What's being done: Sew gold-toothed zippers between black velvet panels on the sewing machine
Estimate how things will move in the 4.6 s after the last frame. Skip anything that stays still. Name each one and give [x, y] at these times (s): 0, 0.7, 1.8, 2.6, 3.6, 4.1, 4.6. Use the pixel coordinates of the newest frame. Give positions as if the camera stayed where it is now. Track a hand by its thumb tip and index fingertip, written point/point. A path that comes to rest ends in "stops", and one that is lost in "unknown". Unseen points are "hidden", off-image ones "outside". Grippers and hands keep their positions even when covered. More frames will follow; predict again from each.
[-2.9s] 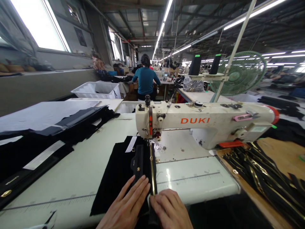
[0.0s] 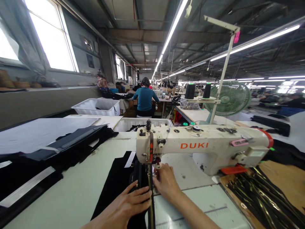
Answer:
black velvet panel with leather trim and white label: [119, 188] [121, 184] [123, 169] [122, 164] [130, 196] [153, 188] [173, 180]
gold-toothed black zipper: [151, 197] [150, 189] [148, 176] [148, 172] [136, 172] [143, 179] [150, 187]
plain black velvet panel: hidden hidden hidden hidden [73, 140] [80, 140] [76, 159]
left hand: outside/[155, 203] [145, 217]/[154, 203] [143, 205]/[152, 178] [141, 201]/[147, 175] [131, 176]/[127, 175] [77, 145]/[74, 144] [32, 118]/[39, 123]
right hand: [156, 176]/[153, 173] [158, 166]/[157, 163] [155, 184]/[146, 180] [154, 183]/[147, 171] [147, 191]/[138, 188] unknown

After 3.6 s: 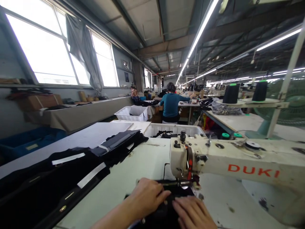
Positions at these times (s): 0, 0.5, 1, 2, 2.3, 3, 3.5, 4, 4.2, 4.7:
black velvet panel with leather trim and white label: [164, 210] [190, 209] [217, 209] [223, 217] [225, 220] [221, 222] [221, 223] [221, 221] outside outside
gold-toothed black zipper: [169, 184] [177, 195] [186, 207] [188, 206] [188, 206] [186, 214] [185, 213] [186, 213] outside outside
plain black velvet panel: [119, 142] [122, 142] [122, 160] [156, 203] [156, 203] [156, 213] [157, 207] [159, 205] [156, 216] [156, 217]
left hand: [164, 187]/[160, 185] [120, 146]/[118, 145] [100, 125]/[102, 129] [123, 147]/[121, 145] [138, 159]/[139, 150] [168, 190]/[167, 192] [172, 225]/[180, 203] [176, 225]/[191, 221] [175, 222]/[187, 207] outside/[187, 205]

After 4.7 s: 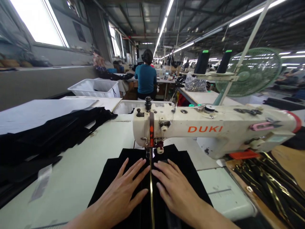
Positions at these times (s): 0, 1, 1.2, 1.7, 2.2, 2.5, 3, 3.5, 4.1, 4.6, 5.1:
black velvet panel with leather trim and white label: [179, 181] [176, 169] [176, 168] [176, 166] [174, 165] [174, 166] [181, 184] [181, 186] [180, 187] [180, 178] [174, 164]
gold-toothed black zipper: [152, 188] [151, 175] [150, 174] [151, 172] [151, 170] [151, 172] [152, 184] [152, 187] [152, 185] [152, 178] [150, 164]
plain black velvet panel: [122, 184] [122, 173] [122, 172] [123, 171] [124, 169] [122, 171] [117, 194] [116, 196] [116, 195] [120, 179] [123, 167]
left hand: [145, 189]/[152, 167] [142, 182]/[150, 167] [142, 181]/[150, 166] [142, 180]/[151, 163] [140, 175]/[151, 159] [142, 172]/[151, 156] outside/[150, 208] outside/[155, 215] outside/[158, 218] unknown
right hand: [160, 189]/[150, 179] [157, 179]/[149, 169] [156, 179]/[149, 169] [157, 176]/[150, 166] [161, 171]/[149, 161] [159, 170]/[148, 158] outside/[149, 201] [160, 227]/[150, 212] [157, 218]/[150, 212] [157, 202]/[151, 205] [152, 181]/[150, 182]

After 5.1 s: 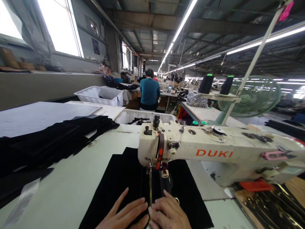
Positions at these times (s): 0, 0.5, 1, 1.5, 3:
black velvet panel with leather trim and white label: [179, 191] [176, 181] [174, 173] hidden [173, 171]
gold-toothed black zipper: [151, 188] [150, 175] [150, 170] stops
plain black velvet panel: [120, 190] [122, 176] [123, 170] [123, 170] [122, 165]
left hand: [138, 228]/[151, 217] [139, 218]/[152, 193] [140, 199]/[153, 179] [138, 195]/[152, 180] [138, 184]/[151, 175]
right hand: [152, 213]/[150, 214] [151, 192]/[148, 193] [155, 180]/[152, 171] unknown

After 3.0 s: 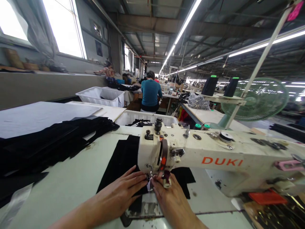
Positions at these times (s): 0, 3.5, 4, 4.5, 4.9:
black velvet panel with leather trim and white label: hidden hidden hidden outside [90, 226]
right hand: [157, 185]/[149, 180] outside/[190, 216] outside outside [163, 216]/[154, 206]

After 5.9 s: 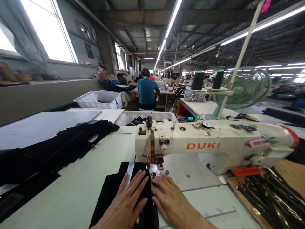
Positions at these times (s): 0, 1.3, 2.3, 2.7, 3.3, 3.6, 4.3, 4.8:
black velvet panel with leather trim and white label: [119, 197] [122, 189] [121, 192] [120, 193] [122, 191] [124, 199] [123, 204] [122, 206]
gold-toothed black zipper: [153, 204] [154, 192] [154, 196] [154, 196] [155, 197] [156, 204] [157, 207] [155, 216]
left hand: [144, 197]/[150, 177] [143, 195]/[152, 177] [144, 188]/[152, 174] stops
right hand: [154, 198]/[148, 188] [151, 185]/[147, 173] [153, 178]/[148, 172] [154, 178]/[148, 172] [155, 177]/[149, 174] [156, 166]/[156, 167] [152, 168]/[152, 165] [166, 173]/[167, 177]

